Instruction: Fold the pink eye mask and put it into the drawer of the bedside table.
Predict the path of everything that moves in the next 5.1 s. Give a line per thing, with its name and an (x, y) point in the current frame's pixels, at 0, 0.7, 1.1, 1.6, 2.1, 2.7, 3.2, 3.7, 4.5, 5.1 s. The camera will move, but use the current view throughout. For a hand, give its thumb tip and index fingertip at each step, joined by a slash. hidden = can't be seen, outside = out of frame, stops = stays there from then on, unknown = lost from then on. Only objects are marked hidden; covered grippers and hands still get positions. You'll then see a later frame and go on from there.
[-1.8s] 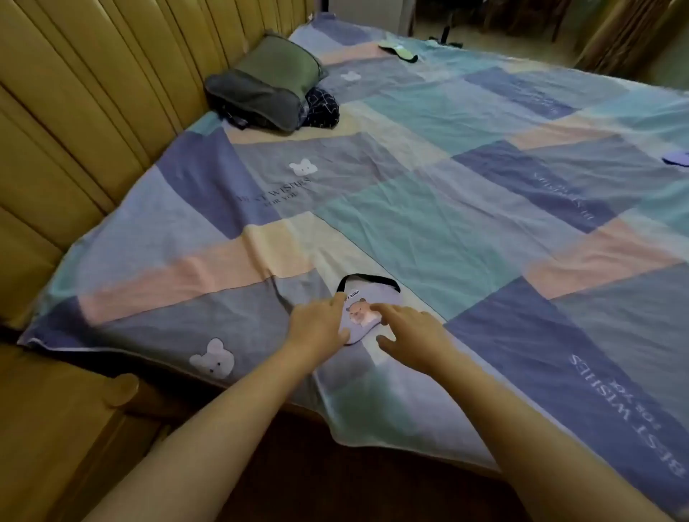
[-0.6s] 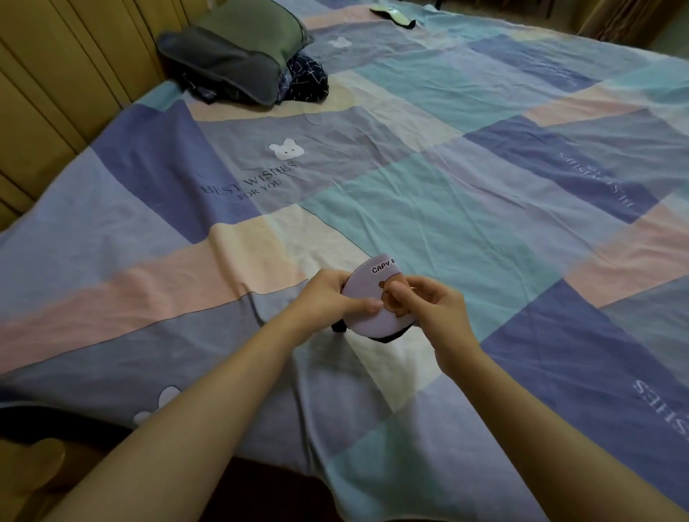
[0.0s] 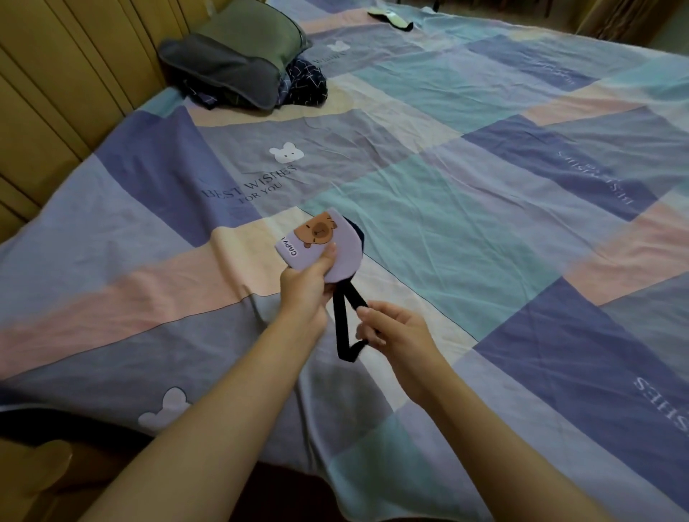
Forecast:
pale pink capybara eye mask: (321, 248) (312, 263) (338, 268) (378, 298) (383, 305) (352, 316) (284, 329) outside outside outside
left hand: (334, 245)/(325, 245) (326, 263)/(317, 259) (349, 268)/(341, 261) (384, 306)/(378, 288) (377, 290)/(386, 304) (348, 317)/(349, 305) (248, 339)/(234, 301) outside outside outside
right hand: (359, 310)/(353, 317) (448, 279)/(430, 266) (384, 310)/(398, 281) (391, 319)/(408, 274) (386, 317)/(401, 270) (369, 335)/(354, 286) (291, 351)/(269, 315) outside outside outside

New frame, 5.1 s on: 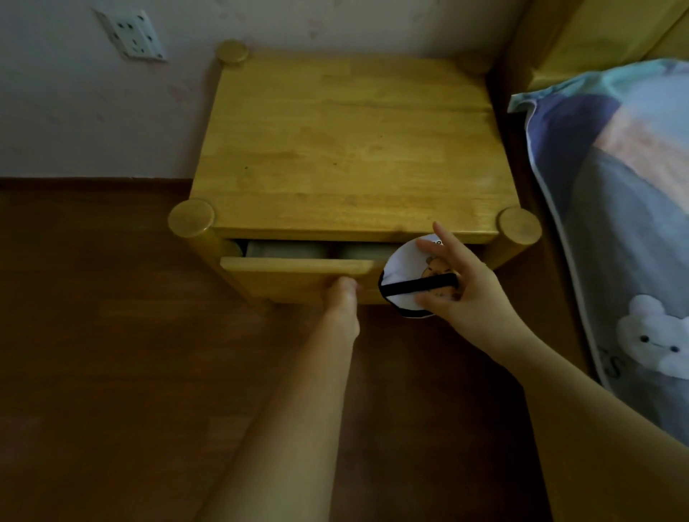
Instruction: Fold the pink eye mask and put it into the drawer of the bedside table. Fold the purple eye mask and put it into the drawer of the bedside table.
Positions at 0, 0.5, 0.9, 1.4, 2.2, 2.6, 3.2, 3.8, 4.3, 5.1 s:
pale pink capybara eye mask: (418, 277) (416, 288) (410, 287) (398, 285) (398, 307) (400, 312) (400, 312) hidden hidden hidden
wooden bedside table drawer: (350, 273) (344, 286) (342, 307) (343, 305) (343, 305) (343, 305) (343, 305) hidden hidden hidden
left hand: (357, 288)/(359, 287) (372, 281)/(365, 267) (375, 274)/(343, 321) (382, 299)/(373, 302) (369, 301)/(367, 303) (389, 275)/(384, 252) unknown
right hand: (420, 298)/(436, 220) (417, 308)/(443, 235) (410, 302)/(419, 247) (400, 309)/(393, 273) (384, 318)/(388, 291) (402, 294)/(395, 257) unknown

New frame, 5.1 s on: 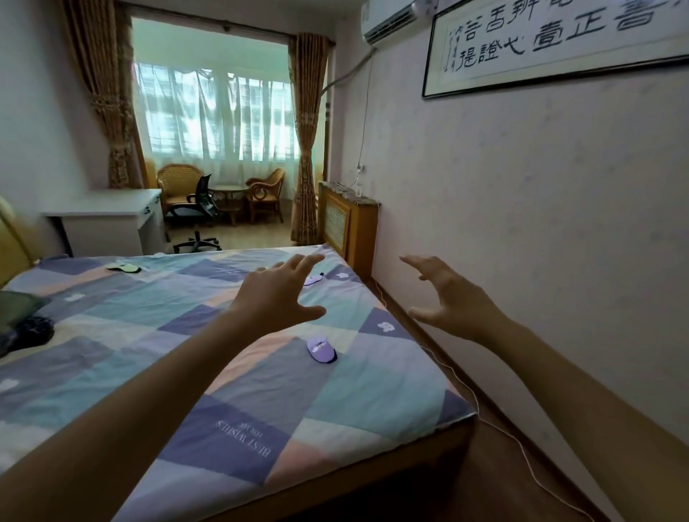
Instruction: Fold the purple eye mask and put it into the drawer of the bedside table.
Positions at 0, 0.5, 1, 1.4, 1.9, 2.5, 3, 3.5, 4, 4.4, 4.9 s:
purple eye mask with black strap: (321, 350) (321, 350) (321, 350) (321, 350) (323, 354) (318, 335) (310, 332) (312, 310) (307, 323) (296, 324) (303, 324)
left hand: (328, 304)/(325, 246) (352, 303)/(346, 271) (338, 315)/(328, 299) (324, 329)/(316, 318) (324, 348)/(319, 341) (319, 325)/(313, 324) (314, 323)/(309, 323) (319, 305)/(314, 304) (314, 317)/(309, 316) (303, 320)/(298, 320) (310, 317)/(306, 318)
right hand: (406, 309)/(401, 251) (392, 305)/(383, 272) (360, 312)/(348, 297) (336, 331)/(327, 323) (328, 343)/(322, 337) (321, 327)/(319, 318) (322, 333)/(324, 325) (322, 321)/(320, 316) (332, 309)/(327, 302) (330, 309)/(328, 309) (321, 319)/(318, 315)

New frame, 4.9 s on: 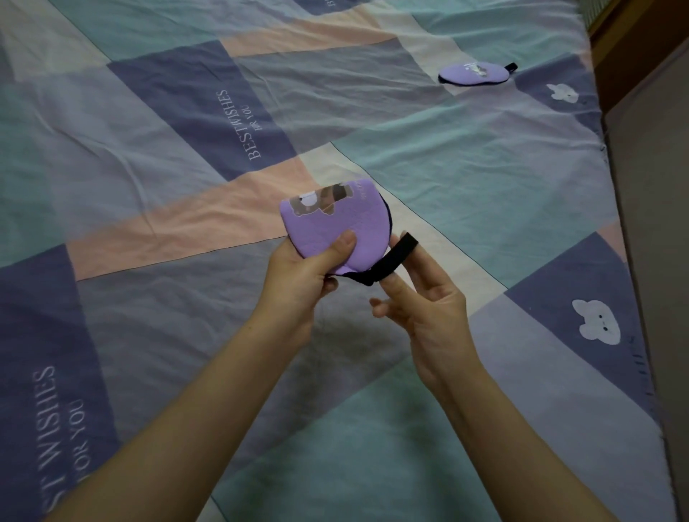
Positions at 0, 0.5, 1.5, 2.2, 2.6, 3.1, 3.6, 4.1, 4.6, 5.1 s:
purple eye mask with black strap: (337, 226) (366, 257) (355, 280) (338, 284) (314, 284) outside hidden hidden hidden hidden
left hand: (352, 233)/(343, 224) (381, 278)/(369, 258) (363, 279)/(347, 255) (328, 289)/(341, 275) (312, 276)/(324, 262) outside unknown
right hand: (384, 273)/(392, 235) (390, 276)/(409, 224) (366, 302)/(401, 210) (361, 284)/(362, 242) (316, 314)/(316, 246) (72, 348)/outside unknown

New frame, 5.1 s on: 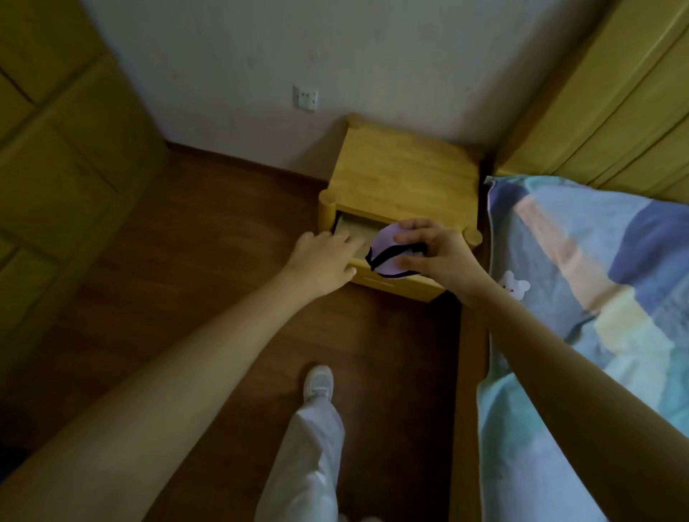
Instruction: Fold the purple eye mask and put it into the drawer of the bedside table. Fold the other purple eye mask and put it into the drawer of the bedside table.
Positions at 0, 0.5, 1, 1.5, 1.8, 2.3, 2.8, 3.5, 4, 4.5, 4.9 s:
purple eye mask with black strap: (396, 251) (375, 234) (374, 253) (376, 259) (375, 257) (394, 211) hidden hidden hidden hidden hidden
left hand: (360, 261)/(366, 232) (363, 239)/(364, 227) (375, 255)/(371, 235) (374, 263)/(370, 237) (375, 262)/(369, 239) (406, 170)/(405, 140) outside unknown
right hand: (397, 262)/(394, 242) (372, 243)/(371, 232) (372, 259)/(367, 250) (374, 265)/(371, 253) (383, 257)/(377, 254) (419, 175)/(420, 152) outside unknown

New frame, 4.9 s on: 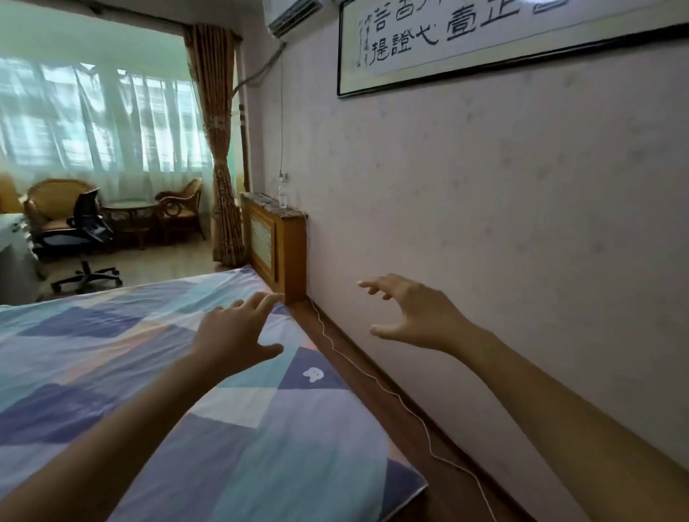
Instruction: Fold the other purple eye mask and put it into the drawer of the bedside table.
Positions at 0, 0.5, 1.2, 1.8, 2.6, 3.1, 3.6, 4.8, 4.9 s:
purple eye mask with black strap: (223, 320) (223, 320) (223, 320) (223, 320) (223, 320) (225, 321) (227, 314) (204, 324) (202, 326)
left hand: (293, 340)/(289, 282) (383, 286)/(378, 253) (352, 258)/(340, 239) (312, 247)/(300, 236) (243, 300)/(230, 297) (227, 323)/(218, 315) (222, 311)/(217, 308) (211, 317)/(209, 318) (208, 318)/(206, 320)
right hand: (370, 327)/(359, 281) (435, 279)/(426, 251) (389, 243)/(376, 227) (329, 232)/(318, 222) (249, 287)/(237, 288) (239, 312)/(223, 314) (233, 311)/(216, 308) (231, 316)/(227, 317) (233, 317)/(229, 318)

